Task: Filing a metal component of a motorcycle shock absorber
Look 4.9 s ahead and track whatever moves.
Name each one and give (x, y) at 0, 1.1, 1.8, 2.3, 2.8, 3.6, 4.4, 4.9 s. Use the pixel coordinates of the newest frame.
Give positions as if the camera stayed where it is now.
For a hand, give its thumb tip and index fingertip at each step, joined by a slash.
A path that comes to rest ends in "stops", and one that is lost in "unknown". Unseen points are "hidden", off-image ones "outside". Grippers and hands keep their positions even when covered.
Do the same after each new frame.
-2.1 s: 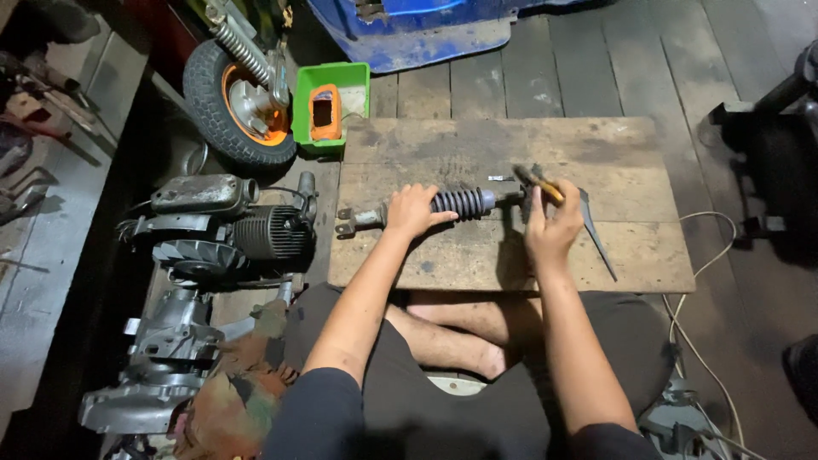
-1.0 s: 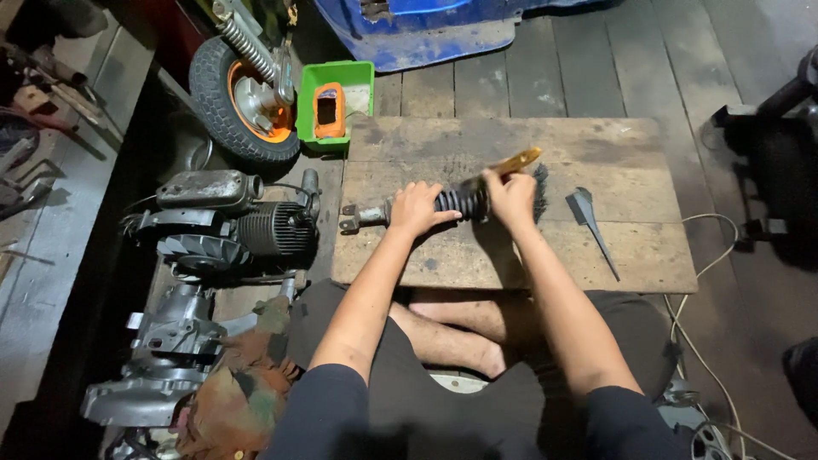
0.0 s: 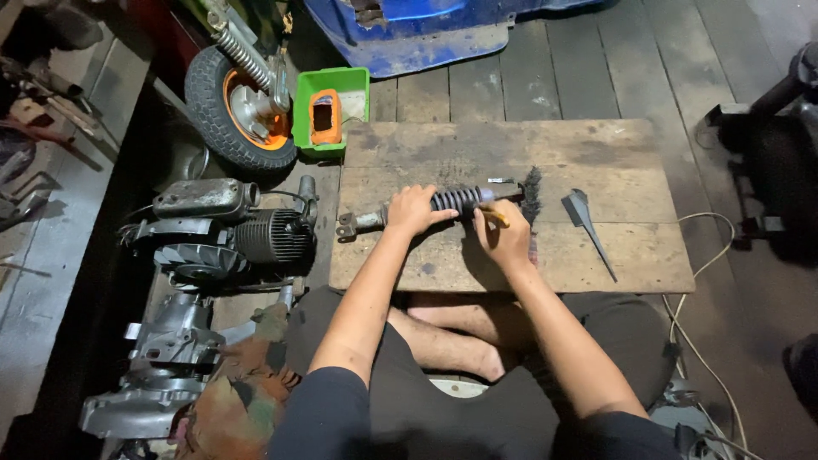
yellow-handled paintbrush: (492, 215) (487, 226) (516, 224) (559, 204) (572, 221) stops
red-handled wire brush: (532, 216) (532, 216) (532, 216) (532, 216) (550, 220) (555, 208) (466, 188) (474, 195)
right hand: (475, 208)/(480, 212) (475, 220)/(478, 215) (488, 219)/(496, 218) (544, 219)/(559, 204) (533, 249)/(544, 244) (561, 227)/(568, 220) (475, 223)/(478, 204) (472, 221)/(478, 207)

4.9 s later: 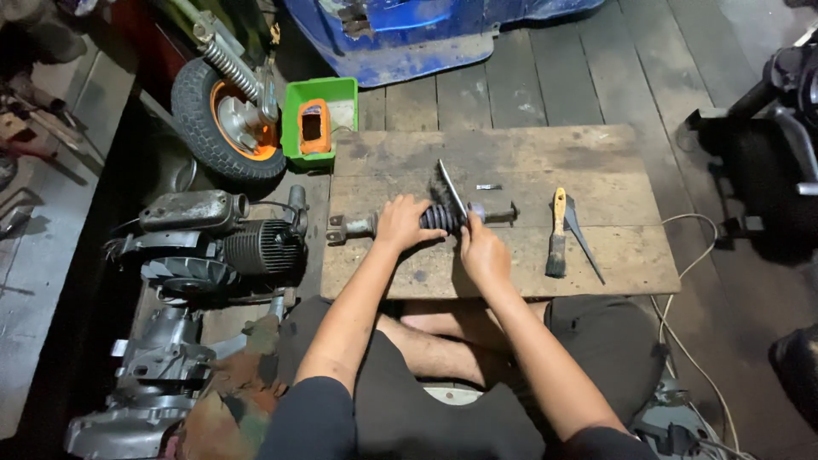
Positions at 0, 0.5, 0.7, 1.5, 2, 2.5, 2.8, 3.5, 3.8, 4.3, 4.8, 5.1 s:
red-handled wire brush: (461, 208) (472, 233) (468, 217) (469, 216) (471, 201) (474, 228) (466, 207) (473, 228) (480, 249) (468, 212) (470, 236) (457, 205)
right hand: (462, 230)/(467, 216) (478, 264)/(482, 246) (470, 243)/(471, 217) (472, 248)/(469, 217) (464, 226)/(465, 201) (473, 255)/(474, 228) (465, 232)/(464, 208) (474, 264)/(474, 235) (487, 283)/(483, 252) (464, 237)/(463, 209) (472, 266)/(469, 240) (457, 232)/(456, 208)

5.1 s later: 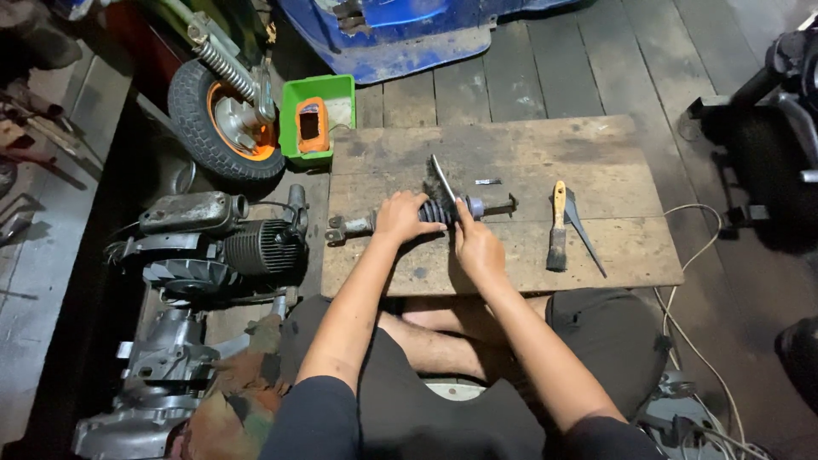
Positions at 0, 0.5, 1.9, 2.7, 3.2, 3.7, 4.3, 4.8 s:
red-handled wire brush: (454, 199) (464, 220) (464, 216) (465, 230) (461, 216) (452, 195) (456, 210) (458, 214)
right hand: (457, 227)/(456, 203) (467, 248)/(466, 223) (463, 246)/(462, 219) (472, 259)/(470, 233) (466, 247)/(464, 219) (456, 221)/(454, 196) (459, 238)/(458, 213) (460, 244)/(459, 218)

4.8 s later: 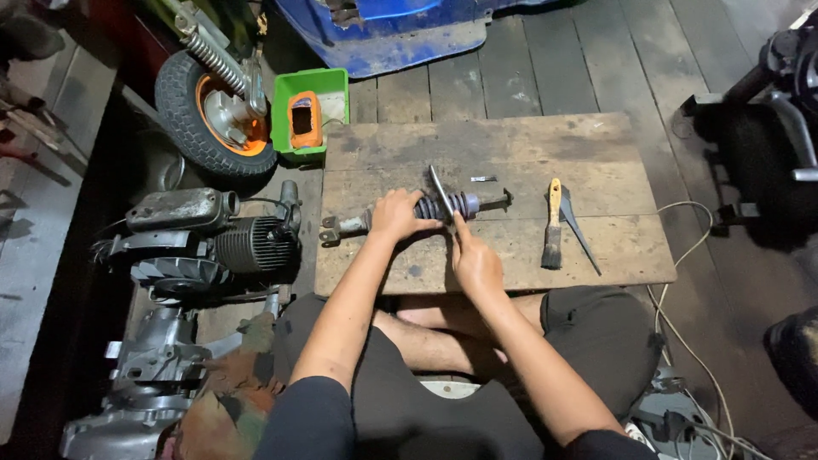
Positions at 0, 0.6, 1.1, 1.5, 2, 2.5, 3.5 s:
red-handled wire brush: (451, 211) (443, 194) (444, 198) (448, 211) (433, 197) (456, 228) (464, 215)
left hand: (441, 226)/(422, 200) (439, 229)/(421, 201) (432, 243)/(421, 203) (409, 247)/(391, 215) (413, 250)/(393, 220) (415, 240)/(403, 203) (443, 218)/(420, 189)
right hand: (454, 242)/(453, 215) (449, 222)/(446, 197) (450, 228)/(448, 203) (453, 243)/(452, 215) (438, 222)/(438, 199) (461, 260)/(460, 234) (467, 234)/(467, 211)

